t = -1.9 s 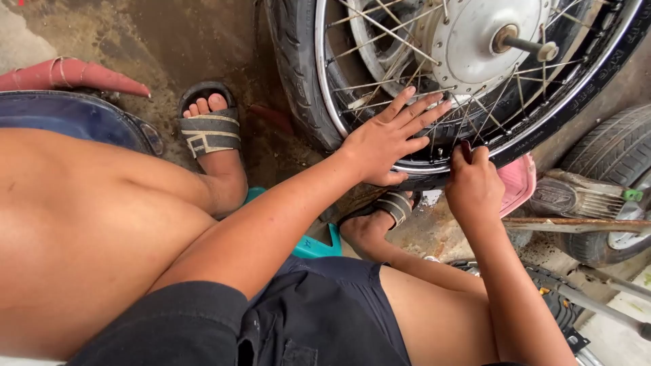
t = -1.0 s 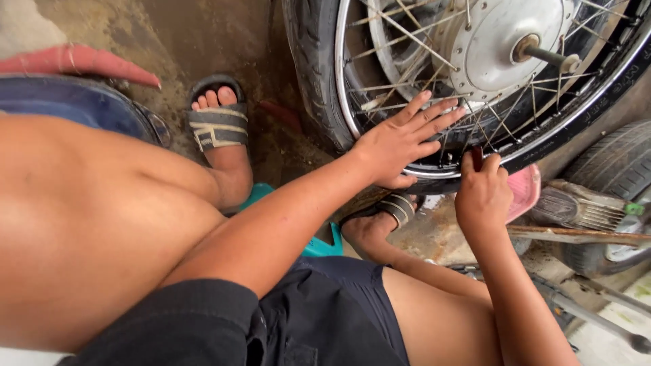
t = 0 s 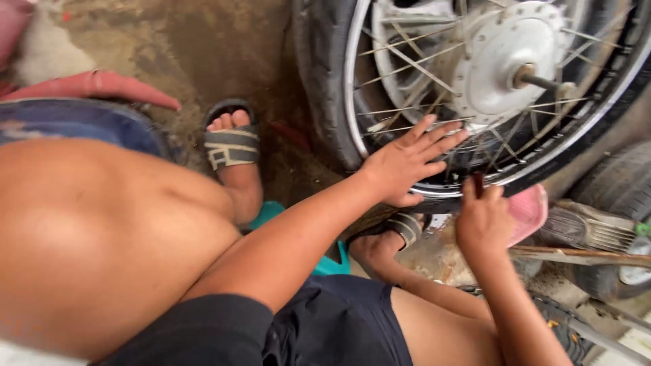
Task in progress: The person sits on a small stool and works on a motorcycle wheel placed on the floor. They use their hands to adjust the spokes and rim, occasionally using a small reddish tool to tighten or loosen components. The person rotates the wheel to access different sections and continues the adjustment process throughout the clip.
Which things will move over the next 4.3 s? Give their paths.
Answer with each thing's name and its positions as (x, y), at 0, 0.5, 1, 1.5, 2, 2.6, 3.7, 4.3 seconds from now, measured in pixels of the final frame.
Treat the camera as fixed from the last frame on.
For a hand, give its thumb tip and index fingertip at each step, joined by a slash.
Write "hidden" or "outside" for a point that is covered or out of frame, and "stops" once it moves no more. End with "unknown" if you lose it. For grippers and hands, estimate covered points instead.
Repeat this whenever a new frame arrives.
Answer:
small folded reddish sandpaper piece: (478, 184) (482, 187) (482, 180) (495, 191) (490, 196) (462, 207) (464, 191) (465, 190)
right hand: (475, 207)/(468, 182) (471, 210)/(470, 182) (478, 203)/(467, 179) (489, 204)/(478, 189) (486, 198)/(481, 185) (452, 198)/(452, 190) (461, 193)/(462, 181) (463, 200)/(462, 185)

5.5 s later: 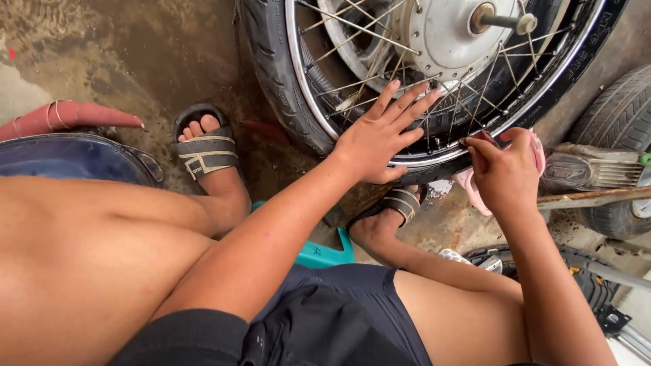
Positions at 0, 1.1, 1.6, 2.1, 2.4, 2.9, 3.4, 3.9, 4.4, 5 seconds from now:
spoked motorcycle wheel with black tire: (460, 18) (460, 18) (460, 18) (460, 18) (460, 18) (460, 18) (460, 18) (460, 18) (440, 7) (457, 32)
small folded reddish sandpaper piece: (484, 141) (449, 155) (458, 142) (444, 136) (442, 127) (508, 162) (495, 168) (545, 128) (542, 71) hidden
left hand: (405, 170)/(414, 126) (406, 168)/(420, 128) (405, 163)/(419, 123) (407, 171)/(415, 129) (404, 168)/(415, 127) (493, 157)/(505, 125) (509, 168)/(524, 136) outside outside outside
right hand: (473, 148)/(470, 140) (434, 163)/(433, 155) (437, 155)/(437, 141) (425, 152)/(429, 144) (421, 146)/(431, 138) (512, 189)/(509, 172) (485, 179)/(486, 161) (535, 126)/(536, 119) (532, 75)/(535, 74) (543, 93)/(554, 101)

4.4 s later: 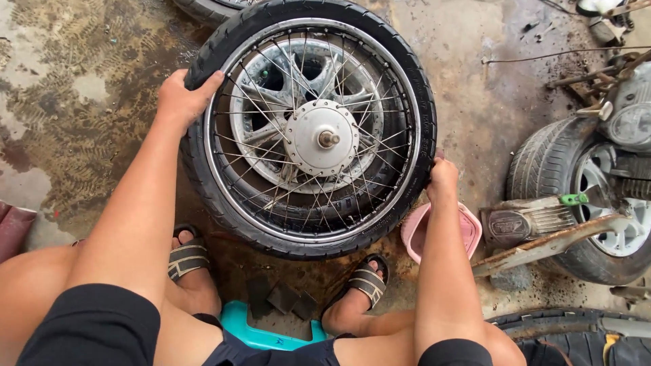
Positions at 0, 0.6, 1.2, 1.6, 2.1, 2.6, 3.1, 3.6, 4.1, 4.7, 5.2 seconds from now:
spoked motorcycle wheel with black tire: (320, 137) (317, 150) (320, 198) (316, 197) (317, 194) (318, 186) (313, 196) (315, 195) (315, 195) (313, 191) (314, 189)
small folded reddish sandpaper piece: (438, 156) hidden hidden hidden hidden hidden (450, 215) (446, 224) (444, 221) (439, 218) hidden
left hand: (220, 73)/(205, 80) (204, 76)/(189, 101) (197, 134)/(176, 144) (214, 137)/(196, 151) (220, 121)/(193, 110) (227, 169)/(174, 131) (205, 179)/(167, 162) (210, 176)/(170, 155) stops
right hand: (433, 160)/(434, 159) (436, 170)/(445, 174) (458, 203)/(448, 205) (434, 204)/(428, 202) (439, 213)/(432, 209) (439, 229)/(433, 225) (449, 224)/(450, 217) (444, 232)/(443, 228) (443, 227)/(444, 224) (440, 222)/(440, 219) (427, 219)/(423, 217)

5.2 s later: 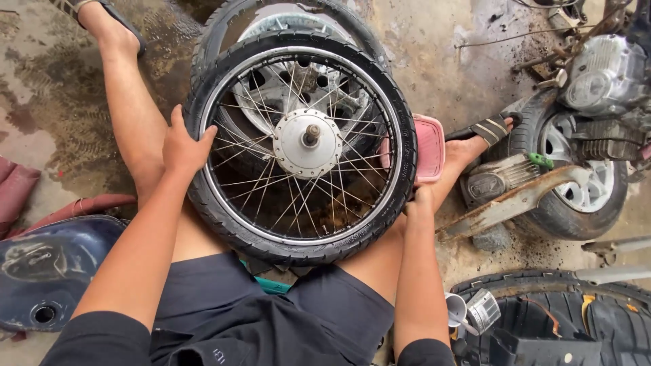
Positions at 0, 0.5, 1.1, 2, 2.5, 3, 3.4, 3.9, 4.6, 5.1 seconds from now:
small folded reddish sandpaper piece: hidden hidden (467, 160) (373, 38) (338, 35) (339, 138) (318, 222) (307, 242) (316, 235) (349, 220)
pink plastic container: (421, 148) (423, 146) (470, 116) outside outside outside hidden hidden hidden hidden
left hand: (212, 127)/(176, 106) (213, 127)/(178, 108) (209, 129)/(176, 111) (215, 128)/(181, 111) (213, 127)/(180, 111) (211, 128)/(176, 110) (248, 165)/(216, 125) (270, 204)/(270, 172) (274, 208)/(278, 175) (273, 210)/(277, 176)
right hand: (409, 175)/(406, 175) (418, 165)/(416, 165) (473, 146)/(473, 154) (364, 13)/(369, 22) (331, 15)/(333, 22) (336, 146)/(341, 137) (326, 226)/(321, 223) (305, 253)/(305, 239) (306, 248)/(308, 240) (357, 229)/(356, 215)

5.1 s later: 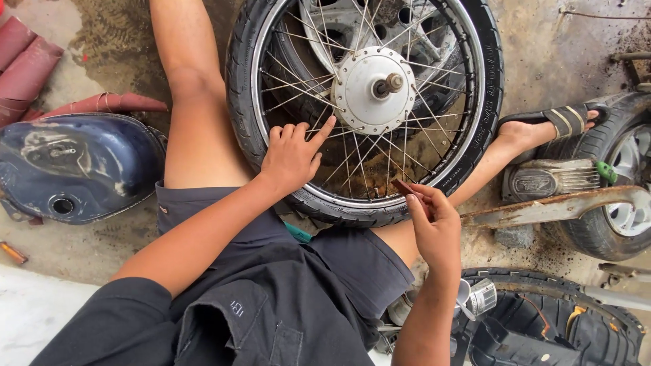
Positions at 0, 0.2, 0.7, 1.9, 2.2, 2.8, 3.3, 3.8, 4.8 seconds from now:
small folded reddish sandpaper piece: (403, 188) (394, 200) (342, 196) (321, 172) (329, 175) hidden hidden hidden hidden
left hand: (318, 155)/(333, 119) (319, 156)/(332, 122) (311, 148)/(320, 115) (291, 156)/(292, 137) (298, 174)/(302, 145) (312, 186)/(315, 165) (309, 179)/(313, 159) stops
right hand: (410, 200)/(412, 185) (388, 204)/(393, 196) (339, 209)/(347, 197) (320, 183)/(324, 167) (327, 182)/(329, 168) (343, 173)/(346, 192) (337, 173)/(341, 192) (335, 175)/(341, 194) (327, 175)/(337, 191)

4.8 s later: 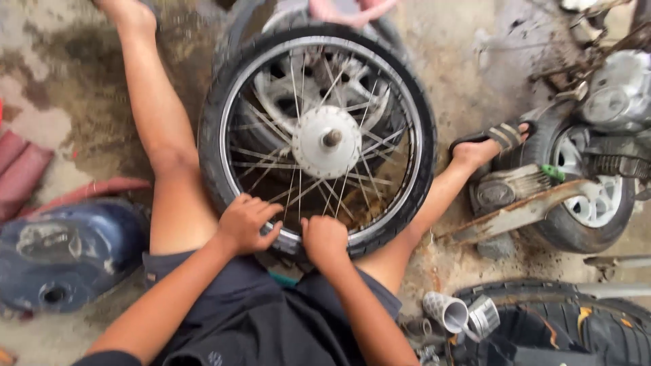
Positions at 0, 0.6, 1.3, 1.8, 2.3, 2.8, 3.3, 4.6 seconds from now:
left hand: (281, 224)/(281, 209) (284, 226)/(284, 210) (283, 228)/(284, 213) (283, 225)/(283, 212) (284, 229)/(284, 215) (284, 229)/(283, 215) (287, 228)/(285, 217) (291, 235)/(284, 224)
right hand: (303, 221)/(315, 233) (308, 218)/(319, 232) (307, 219)/(317, 234) (307, 219)/(316, 235) (308, 223)/(316, 243) (321, 217)/(324, 241) (322, 227)/(318, 227) (324, 230)/(323, 236)

